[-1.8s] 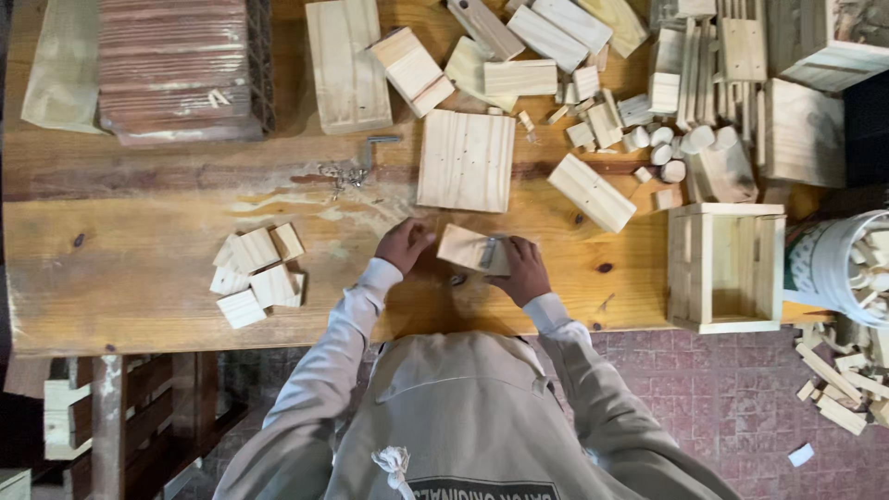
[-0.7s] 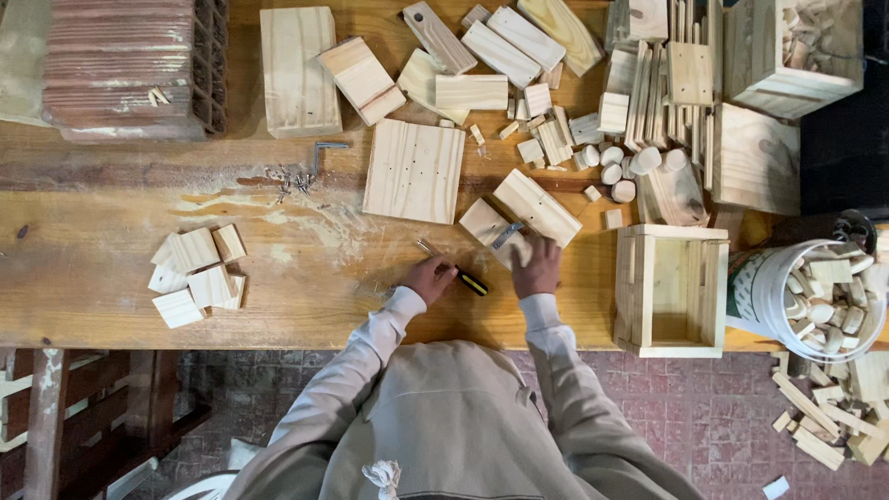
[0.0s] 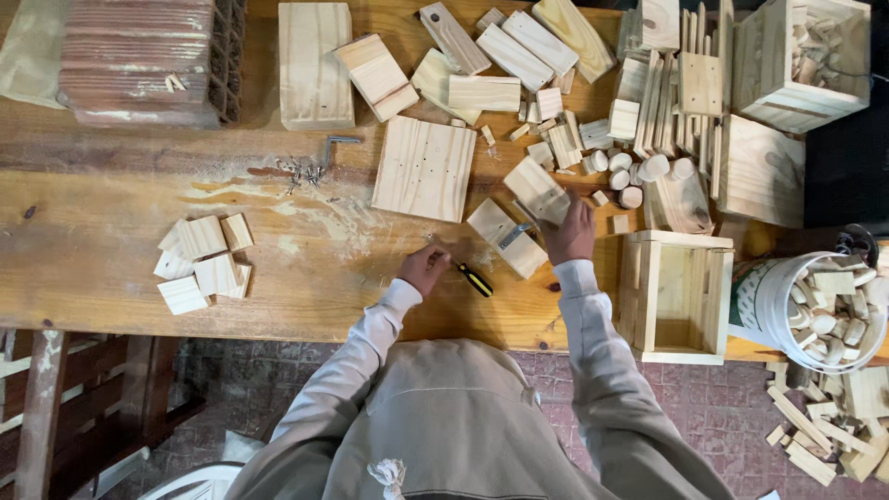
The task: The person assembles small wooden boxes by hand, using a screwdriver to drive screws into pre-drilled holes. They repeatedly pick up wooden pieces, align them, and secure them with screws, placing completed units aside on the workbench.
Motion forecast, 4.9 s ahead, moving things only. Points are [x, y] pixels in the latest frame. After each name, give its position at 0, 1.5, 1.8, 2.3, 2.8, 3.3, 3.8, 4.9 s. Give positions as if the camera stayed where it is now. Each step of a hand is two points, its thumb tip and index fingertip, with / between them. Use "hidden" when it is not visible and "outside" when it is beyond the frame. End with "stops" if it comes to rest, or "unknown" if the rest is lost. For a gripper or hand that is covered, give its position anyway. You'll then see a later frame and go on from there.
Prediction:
rectangular pre-drilled wooden block: [540, 193] [383, 256] stops
metal L-bracket: [328, 150] [322, 156] [381, 228] [389, 251] stops
left hand: [449, 255]/[447, 255] [323, 176]/[321, 184] [370, 242]/[372, 246] [382, 269]/[383, 283] [378, 262]/[371, 286] [383, 266]/[377, 284] [385, 267]/[375, 286] [302, 189]/[300, 188]
right hand: [540, 223]/[567, 188] [396, 253]/[403, 242] [400, 241]/[405, 222] [396, 241]/[393, 235] [394, 242]/[390, 236] [393, 241]/[388, 237] [391, 242]/[389, 237] [410, 253]/[411, 244]

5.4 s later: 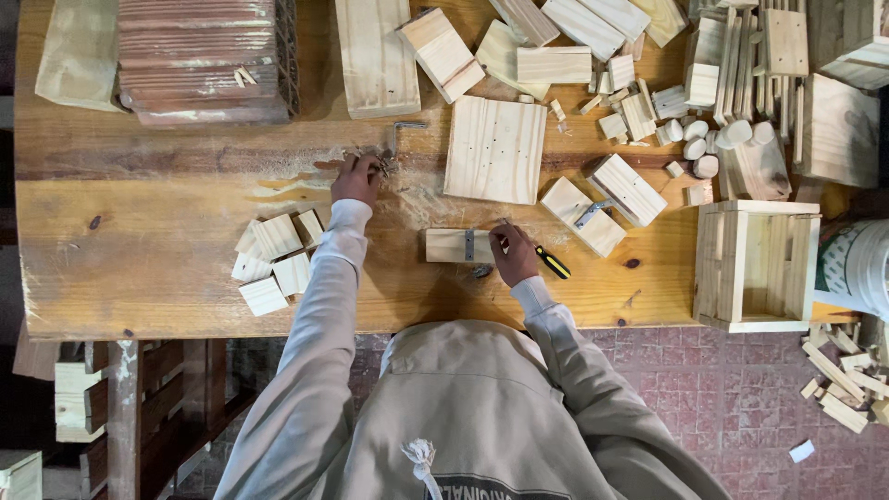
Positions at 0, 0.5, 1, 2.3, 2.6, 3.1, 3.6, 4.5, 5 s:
black and yellow screwdriver: [540, 251] [540, 251] [540, 251] [540, 251] [540, 251] [540, 251] [544, 246] [548, 241] [505, 255]
left hand: [380, 173]/[376, 166] [382, 170]/[379, 166] [379, 167]/[373, 163] [468, 249]/[465, 245] [469, 248]/[463, 246] [471, 250]/[468, 248] [466, 250]/[468, 245] [471, 256]/[470, 251] [472, 256]/[469, 254]
right hand: [493, 236]/[493, 234] [498, 236]/[495, 238] [500, 237]/[498, 240] [487, 253]/[482, 248] [492, 255]/[489, 251] [503, 248]/[504, 247] [548, 254]/[556, 249] [546, 259]/[557, 251] [524, 257]/[513, 248]

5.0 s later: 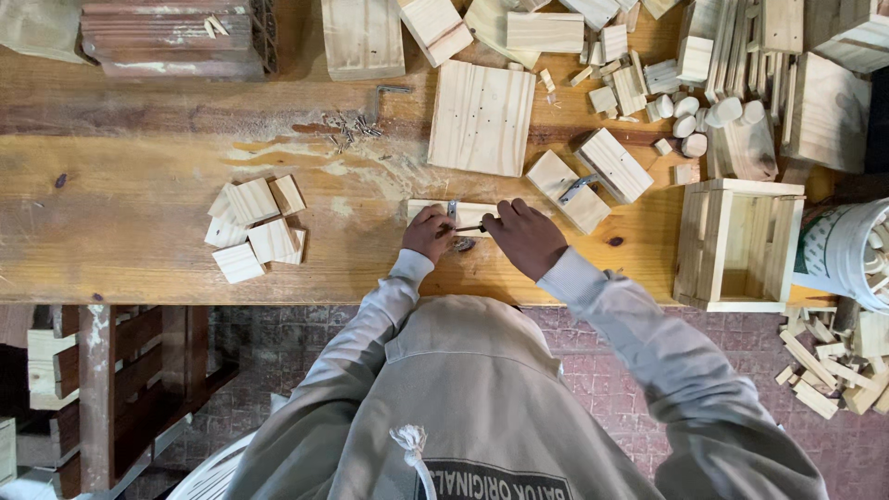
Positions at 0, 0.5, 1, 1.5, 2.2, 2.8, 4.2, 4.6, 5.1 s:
black and yellow screwdriver: [483, 226] [477, 225] [462, 226] hidden hidden hidden hidden hidden hidden
left hand: [453, 229]/[450, 227] [456, 232]/[451, 226] [456, 229]/[453, 227] [456, 232]/[450, 224] [444, 222]/[436, 230] [444, 221]/[433, 231] [444, 229]/[435, 238] [445, 224]/[427, 236] [447, 232]/[459, 225]
right hand: [502, 229]/[492, 220] [496, 219]/[487, 219] [479, 224]/[470, 221] [464, 232]/[470, 230] [449, 239]/[449, 209] [443, 230]/[457, 221] [443, 240]/[444, 227] [454, 230]/[459, 216] [464, 239]/[465, 238]

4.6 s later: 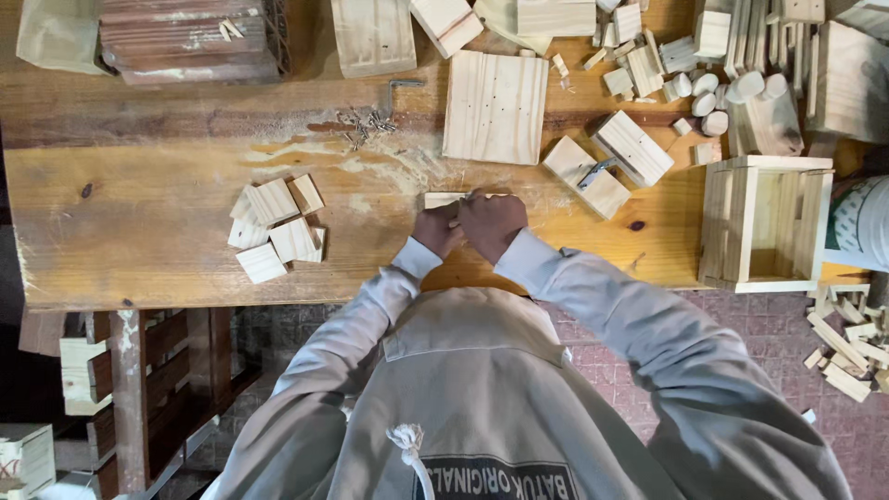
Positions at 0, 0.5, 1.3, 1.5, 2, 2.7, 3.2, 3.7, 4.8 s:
black and yellow screwdriver: hidden hidden hidden hidden hidden [492, 233] [502, 240] [505, 219] [509, 220]
metal L-bracket: [468, 201] [467, 202] hidden hidden hidden [465, 209] [458, 220] [448, 203] [457, 204]
left hand: [462, 217]/[445, 229] [465, 224]/[476, 217] [476, 219]/[473, 224] [467, 218]/[452, 228] [459, 226]/[444, 231] [468, 215]/[458, 185] [462, 217]/[442, 201] [453, 205]/[441, 191] [459, 211]/[448, 197]
right hand: [473, 221]/[477, 206] [483, 230]/[484, 229] [466, 217]/[479, 218] [465, 226]/[471, 218] [463, 225]/[471, 225] [503, 249]/[510, 243] [511, 256]/[522, 250] [523, 226]/[522, 218] [522, 231]/[524, 224]

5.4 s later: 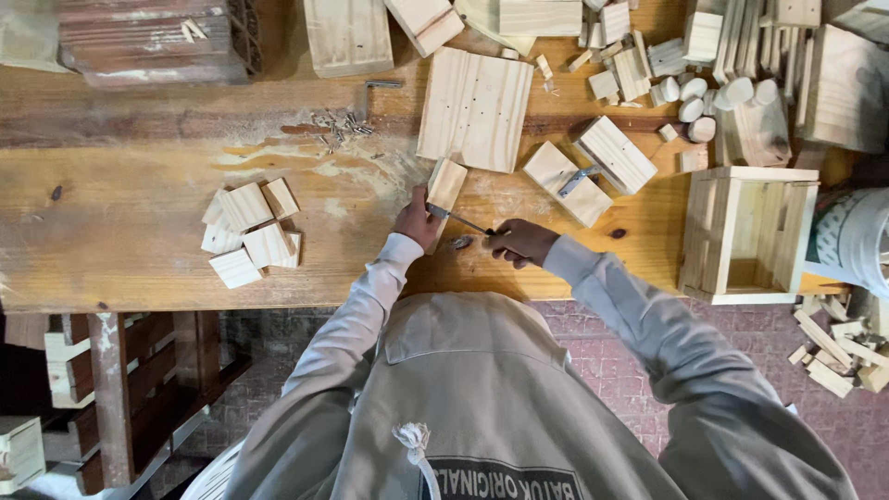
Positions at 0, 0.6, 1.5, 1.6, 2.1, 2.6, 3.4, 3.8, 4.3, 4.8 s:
black and yellow screwdriver: [488, 232] [490, 230] [486, 230] [490, 235] [485, 226] [488, 231] [488, 230] [486, 221] [515, 215] [515, 200]
right hand: [485, 232]/[496, 242] [497, 223]/[486, 236] [493, 224]/[489, 242] [493, 228]/[486, 245] [500, 231]/[499, 221] [484, 246]/[497, 237] [481, 245]/[494, 236] [489, 237]/[493, 246] [515, 224]/[516, 242] [510, 209]/[523, 202]

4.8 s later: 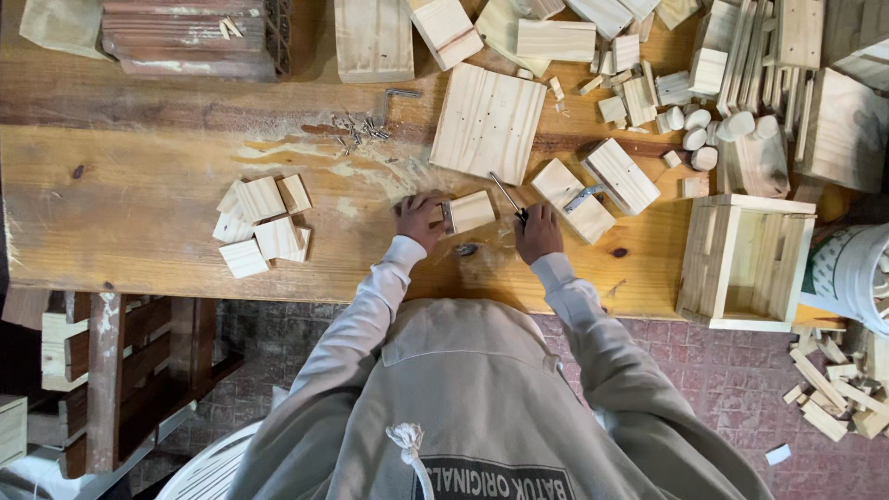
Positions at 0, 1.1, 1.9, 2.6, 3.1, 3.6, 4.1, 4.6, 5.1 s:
left hand: [447, 218]/[445, 199] [444, 230]/[444, 209] [447, 231]/[447, 207] [392, 163]/[388, 156] [439, 219]/[441, 212] [446, 216]/[453, 211] stops
right hand: [514, 221]/[527, 215] [472, 242]/[466, 203] [465, 248]/[470, 208] [463, 245]/[469, 207] [461, 245]/[468, 208] [462, 245]/[467, 206] [464, 243]/[468, 205] [465, 237]/[477, 203] [528, 224]/[543, 220]

